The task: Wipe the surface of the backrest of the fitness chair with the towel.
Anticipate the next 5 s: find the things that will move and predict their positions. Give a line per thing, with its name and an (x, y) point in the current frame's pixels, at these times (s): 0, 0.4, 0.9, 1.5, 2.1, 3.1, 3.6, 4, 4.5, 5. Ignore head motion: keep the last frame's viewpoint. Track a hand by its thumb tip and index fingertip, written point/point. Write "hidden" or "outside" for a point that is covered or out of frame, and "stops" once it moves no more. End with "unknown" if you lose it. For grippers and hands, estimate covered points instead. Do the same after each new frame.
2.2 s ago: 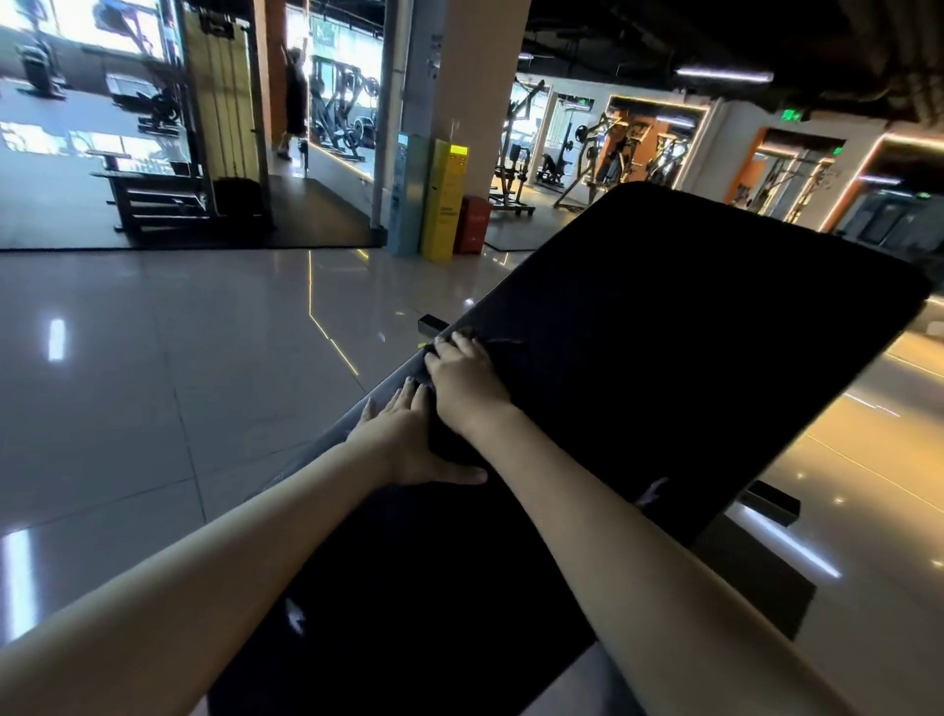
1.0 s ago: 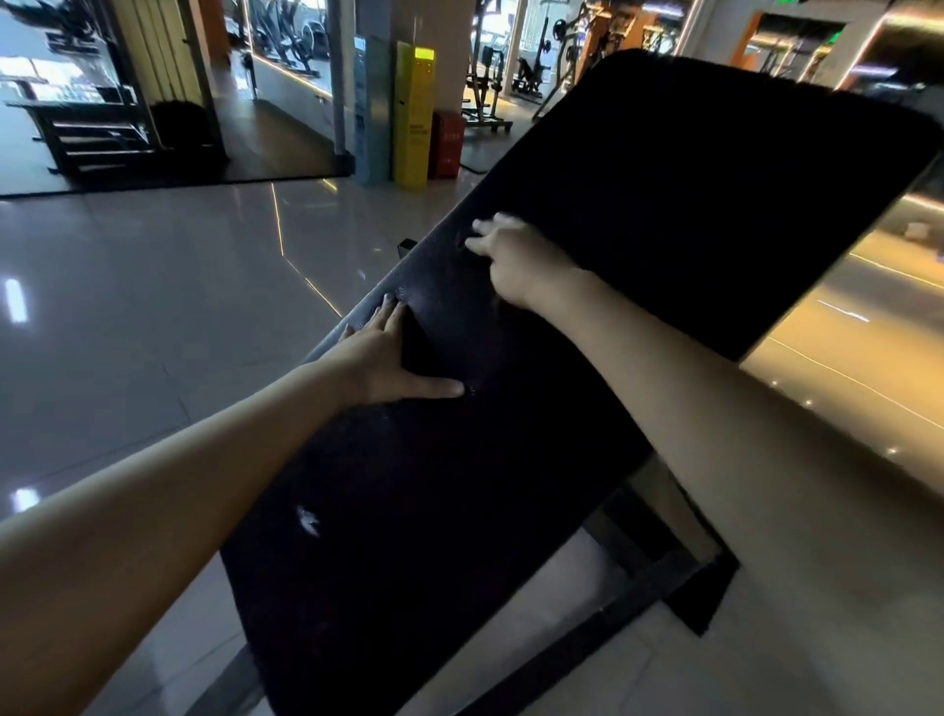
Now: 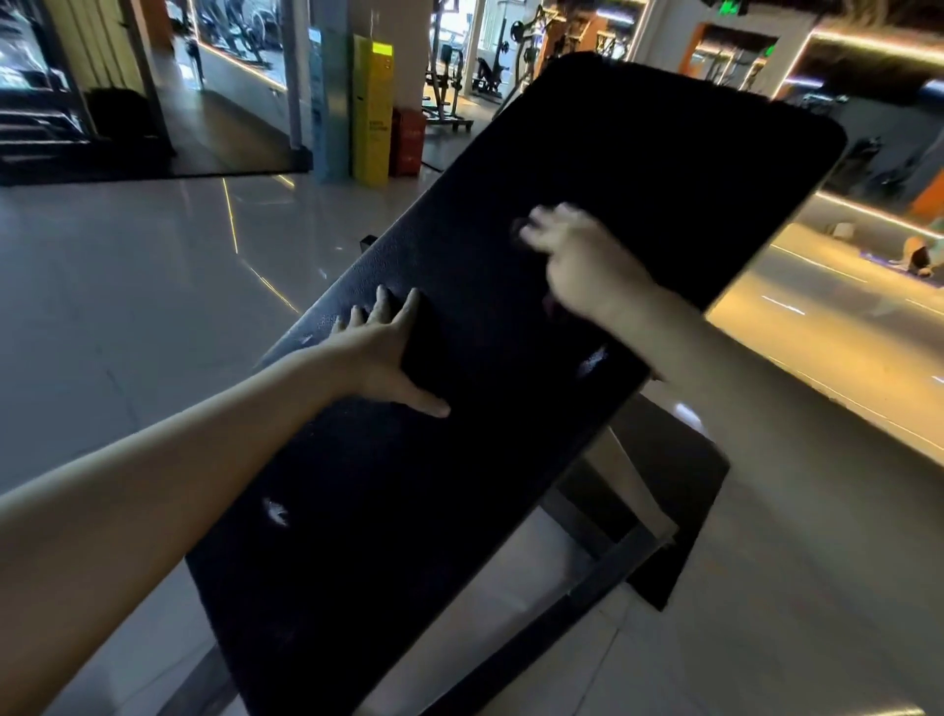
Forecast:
dark brown towel: (549, 257) (519, 264) (584, 298) (530, 394) (661, 313) (590, 392) (671, 302) (577, 394) (697, 231) (555, 339)
left hand: (447, 418)/(417, 286) (444, 415)/(418, 286) (494, 435)/(486, 287) (505, 439)/(490, 285) (516, 466)/(501, 293) (514, 468)/(501, 294) (497, 477)/(501, 298) stops
right hand: (565, 249)/(530, 214) (504, 277)/(499, 242) (609, 298)/(567, 253) (524, 440)/(503, 394) (666, 334)/(658, 284) (579, 442)/(560, 389) (701, 313)/(674, 266) (570, 446)/(546, 389) (706, 221)/(723, 169) (529, 386)/(538, 331)

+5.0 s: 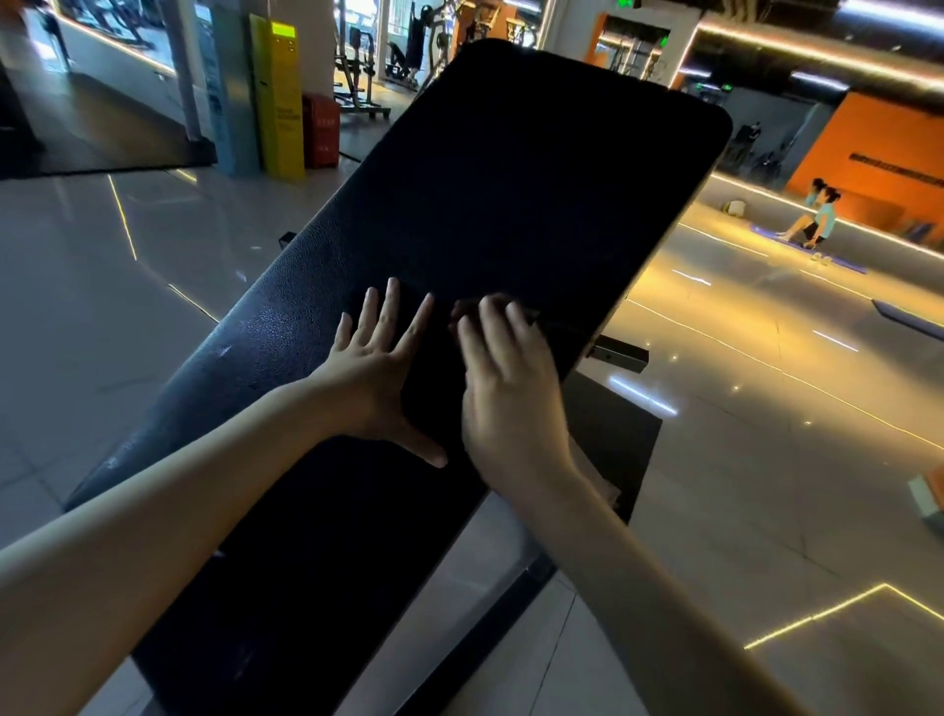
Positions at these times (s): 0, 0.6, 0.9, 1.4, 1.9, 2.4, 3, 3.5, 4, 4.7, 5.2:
dark brown towel: (490, 328) (578, 225) (535, 259) (549, 289) (512, 310) (530, 251) (488, 264) (500, 340) (459, 317) (425, 350) (352, 458)
left hand: (445, 468)/(430, 293) (443, 468)/(430, 289) (444, 468)/(431, 291) (444, 469)/(431, 290) (444, 468)/(430, 291) (444, 468)/(431, 289) (441, 464)/(428, 290) (443, 463)/(416, 295) (447, 460)/(406, 307) (361, 531)/(317, 370) (330, 541)/(284, 385)
right hand: (468, 377)/(473, 321) (587, 218)/(584, 174) (527, 288)/(535, 233) (568, 246)/(564, 199) (501, 333)/(507, 276) (527, 263)/(541, 196) (495, 252)/(489, 198) (504, 389)/(474, 334) (451, 342)/(425, 290) (431, 359)/(402, 316) (332, 503)/(311, 471)

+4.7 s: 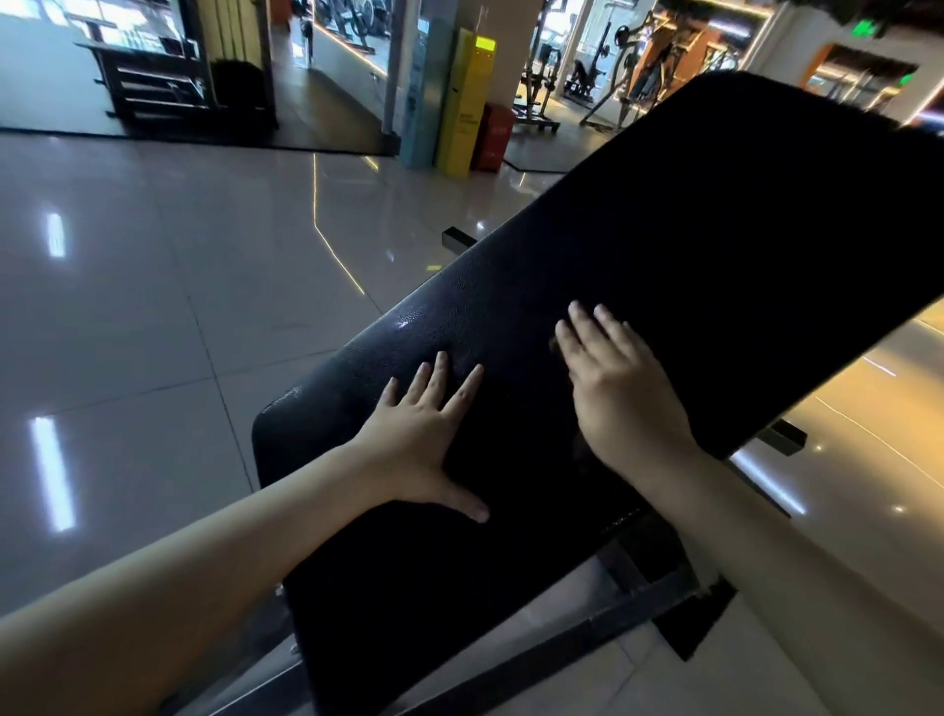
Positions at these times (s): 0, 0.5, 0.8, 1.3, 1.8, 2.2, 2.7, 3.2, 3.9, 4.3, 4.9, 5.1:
dark brown towel: (584, 369) (493, 451) (507, 416) (495, 404) (569, 329) (443, 349) (527, 282) (403, 326) (523, 218) (451, 309) (405, 355) (384, 319)
left hand: (485, 521)/(480, 361) (455, 520)/(448, 367) (440, 527)/(444, 367) (441, 525)/(422, 368) (403, 497)/(375, 357) (405, 497)/(377, 358) (395, 492)/(375, 354) (392, 493)/(370, 351) (391, 484)/(367, 348) stops
right hand: (588, 380)/(570, 331) (469, 486)/(452, 450) (511, 435)/(484, 408) (479, 409)/(467, 379) (582, 319)/(562, 290) (441, 350)/(437, 331) (542, 263)/(524, 236) (383, 332)/(373, 314) (524, 203)/(519, 163) (425, 328)/(432, 278) (395, 371)/(383, 334) (388, 319)/(380, 289)

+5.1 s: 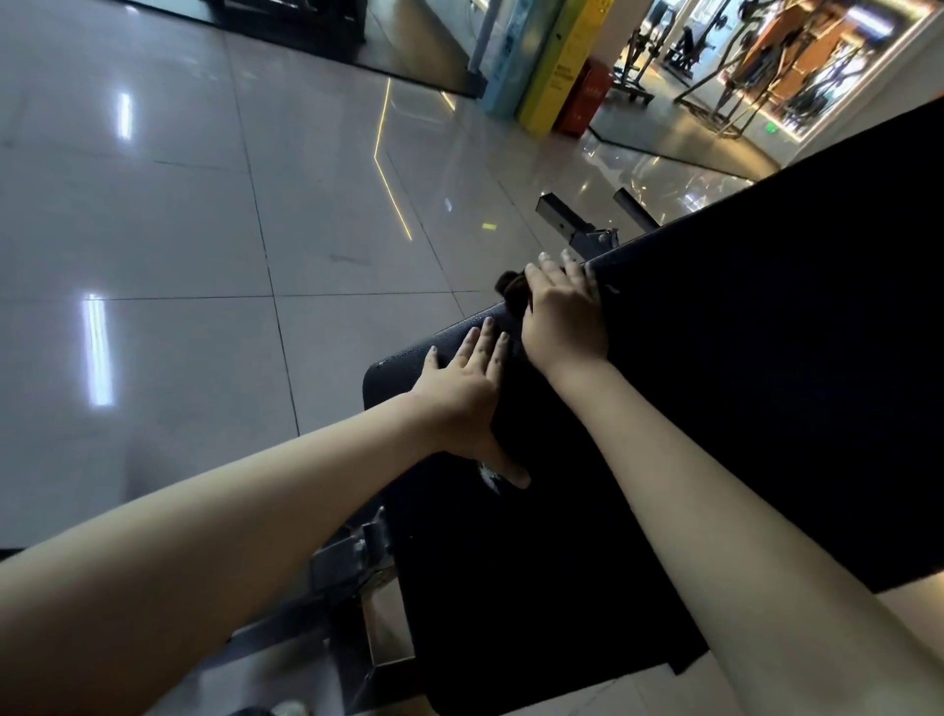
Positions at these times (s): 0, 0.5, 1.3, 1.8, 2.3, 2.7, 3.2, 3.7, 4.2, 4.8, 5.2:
dark brown towel: (531, 295) (591, 396) (562, 345) (552, 333) (574, 373) (591, 398) (569, 377) (643, 481) (574, 349) (556, 328) (384, 384)
left hand: (520, 482)/(504, 326) (520, 483)/(501, 329) (528, 458)/(503, 326) (528, 461)/(502, 325) (534, 465)/(502, 326) (533, 483)/(500, 328) (530, 476)/(507, 334) (562, 535)/(539, 369) (551, 527)/(532, 374) (437, 579)/(440, 403) (438, 578)/(392, 420)
right hand: (539, 297)/(532, 261) (594, 431)/(571, 379) (560, 355)/(549, 325) (559, 348)/(549, 331) (569, 396)/(531, 356) (598, 431)/(569, 381) (568, 386)/(530, 338) (617, 525)/(617, 467) (560, 351)/(555, 316) (558, 338)/(541, 300) (363, 406)/(355, 396)

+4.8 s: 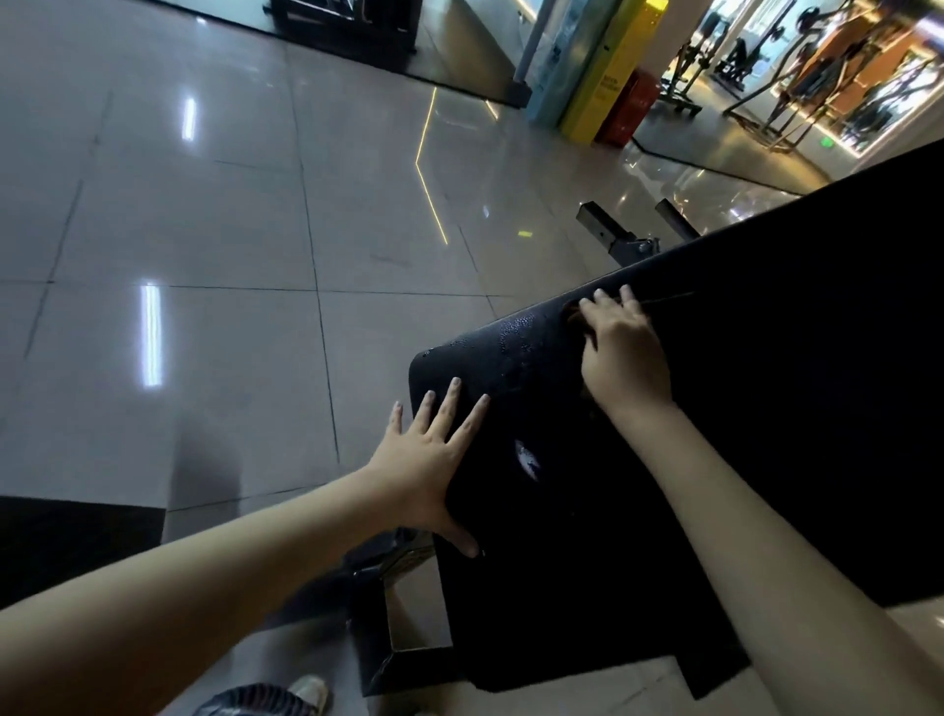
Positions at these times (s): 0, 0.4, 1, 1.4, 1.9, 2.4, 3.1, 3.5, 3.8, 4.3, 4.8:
dark brown towel: (599, 325) (430, 370) (534, 318) (444, 396) (451, 426) (488, 511) (707, 531) (628, 511) (494, 562) (697, 501) (548, 500)
left hand: (472, 554)/(483, 389) (473, 553)/(436, 403) (473, 551)/(433, 403) (404, 442)/(407, 391) (405, 404)/(454, 370) (446, 447)/(488, 404) (447, 468)/(553, 378) unknown
right hand: (600, 334)/(586, 298) (410, 388)/(402, 379) (540, 327)/(521, 300) (434, 415)/(410, 398) (451, 462)/(439, 459) (482, 560)/(464, 546) (713, 533)/(741, 477) (608, 528)/(642, 478) (479, 578)/(487, 519) (702, 514)/(733, 461) (523, 526)/(525, 478)

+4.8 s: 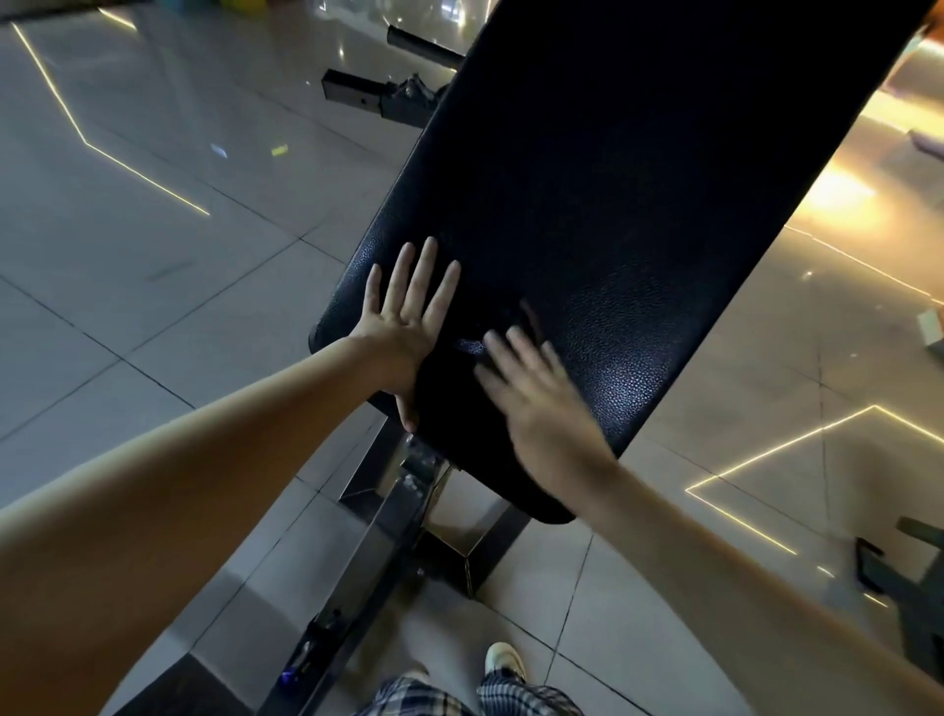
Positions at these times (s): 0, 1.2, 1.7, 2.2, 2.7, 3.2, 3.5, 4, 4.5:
dark brown towel: (516, 369) (569, 267) (482, 373) (527, 308) (567, 286) (484, 377) (511, 335) (493, 348) (562, 279)
right hand: (515, 403)/(486, 368) (578, 279)/(569, 227) (478, 411)/(457, 379) (524, 327)/(515, 293) (577, 291)/(559, 259) (466, 409)/(450, 377) (515, 361)/(493, 336) (487, 375)/(473, 348) (575, 282)/(558, 248)

